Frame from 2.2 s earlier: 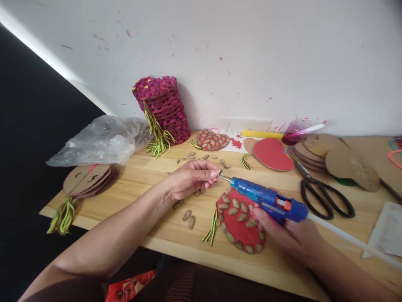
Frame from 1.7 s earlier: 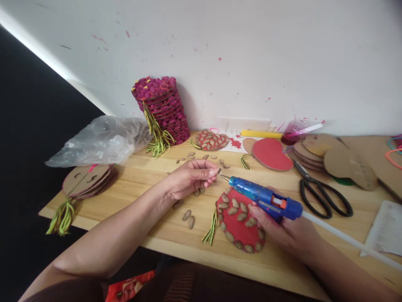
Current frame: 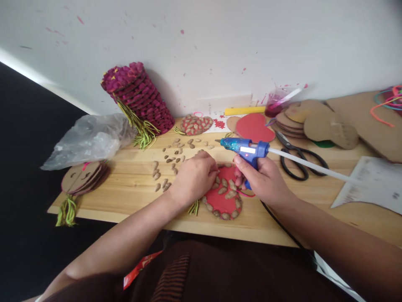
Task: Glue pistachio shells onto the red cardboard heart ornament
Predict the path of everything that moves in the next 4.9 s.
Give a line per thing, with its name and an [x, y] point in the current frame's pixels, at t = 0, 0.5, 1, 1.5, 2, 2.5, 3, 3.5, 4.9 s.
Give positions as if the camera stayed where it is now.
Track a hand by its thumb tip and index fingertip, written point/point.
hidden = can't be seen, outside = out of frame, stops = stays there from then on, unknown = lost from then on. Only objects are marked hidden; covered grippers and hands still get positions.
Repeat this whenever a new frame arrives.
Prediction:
left hand: [213, 171]/[215, 174] [208, 169]/[214, 168] [215, 170]/[218, 171] [214, 170]/[219, 173] [212, 171]/[219, 173] [203, 170]/[217, 168] [216, 181]/[219, 175] [215, 180]/[217, 176] [161, 162]/[166, 161]
right hand: [234, 157]/[240, 170] [232, 156]/[239, 170] [233, 156]/[239, 171] [232, 156]/[238, 171] [231, 156]/[238, 171] [235, 154]/[239, 166] [234, 155]/[237, 162] [232, 155]/[238, 162] [236, 152]/[239, 159]

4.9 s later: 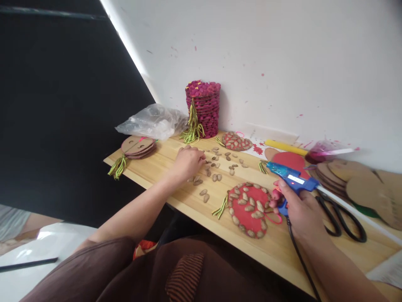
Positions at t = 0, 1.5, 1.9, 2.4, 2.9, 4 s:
pistachio shell: [205, 161] hidden [251, 181] hidden hidden hidden
left hand: [201, 160]/[204, 161] [254, 192]/[250, 191] [252, 182]/[248, 183] [254, 191]/[252, 190] [253, 188]/[250, 188] [231, 204]/[226, 202]

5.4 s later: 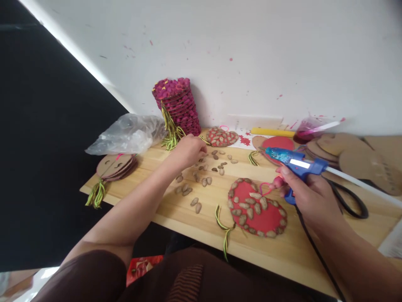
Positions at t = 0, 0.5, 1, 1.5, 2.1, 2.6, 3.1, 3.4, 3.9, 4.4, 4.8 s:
pistachio shell: hidden hidden hidden hidden hidden hidden [236, 162] [219, 149] hidden hidden hidden
left hand: [202, 152]/[204, 153] [212, 149]/[218, 151] [210, 150]/[210, 150] [211, 152]/[211, 153] [245, 192]/[243, 193] [244, 194]/[243, 193] [232, 163]/[229, 164] [220, 149]/[209, 154] [204, 140]/[201, 144] [204, 141]/[199, 145] [197, 145]/[201, 146]
right hand: [279, 168]/[279, 175] [279, 170]/[278, 176] [279, 170]/[278, 179] [278, 169]/[278, 179] [276, 168]/[275, 180] [275, 168]/[275, 182] [275, 169]/[275, 182] [275, 169]/[275, 184] [274, 172]/[276, 180] stops

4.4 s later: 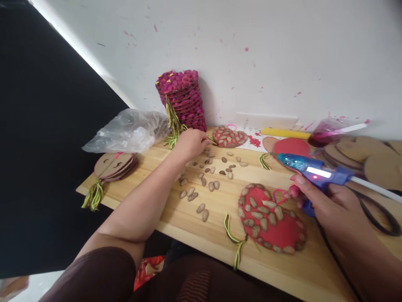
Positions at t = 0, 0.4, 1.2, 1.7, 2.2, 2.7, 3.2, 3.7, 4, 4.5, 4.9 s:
blue hot glue gun: [316, 172] [316, 172] [315, 172] [312, 171] [311, 170] [309, 170] [309, 172] stops
pistachio shell: hidden hidden hidden hidden hidden [206, 183] [242, 186] [247, 187] [251, 187] [256, 187] hidden
left hand: [211, 141]/[205, 145] [202, 145]/[207, 146] [209, 145]/[208, 146] [209, 155]/[212, 154] [195, 171]/[201, 174] [202, 179]/[206, 183] [240, 178]/[238, 184] [260, 189]/[256, 191] [260, 189]/[257, 192] [258, 184]/[255, 187] [265, 190]/[261, 194]

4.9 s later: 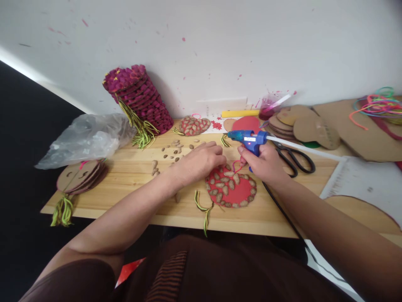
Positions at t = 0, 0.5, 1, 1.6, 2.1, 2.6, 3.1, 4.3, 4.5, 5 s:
pistachio shell: hidden hidden hidden [181, 168] [170, 167] [162, 174] [161, 175] [155, 173] [154, 175] [213, 142]
left hand: [223, 163]/[221, 167] [223, 166]/[223, 169] [221, 163]/[221, 167] [176, 168]/[170, 172] [161, 175]/[166, 172] [157, 181]/[160, 175] [157, 181]/[160, 175] [153, 180]/[155, 174] [153, 181]/[155, 178] [208, 142]/[211, 143]

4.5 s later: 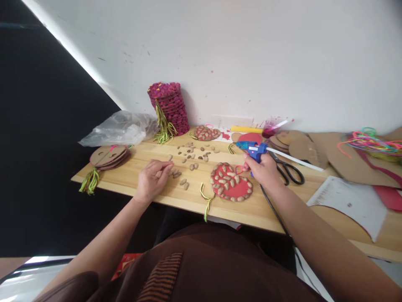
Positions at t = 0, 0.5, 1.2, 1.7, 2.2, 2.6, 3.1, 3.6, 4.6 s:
pistachio shell: [172, 164] [223, 144] hidden hidden hidden hidden hidden hidden hidden
left hand: [170, 167]/[172, 166] [219, 143]/[221, 145] [224, 164]/[227, 167] [225, 165]/[224, 168] [223, 156]/[221, 158] [222, 157]/[222, 159] [224, 163]/[223, 166] [226, 167]/[226, 169] [224, 161]/[224, 164]

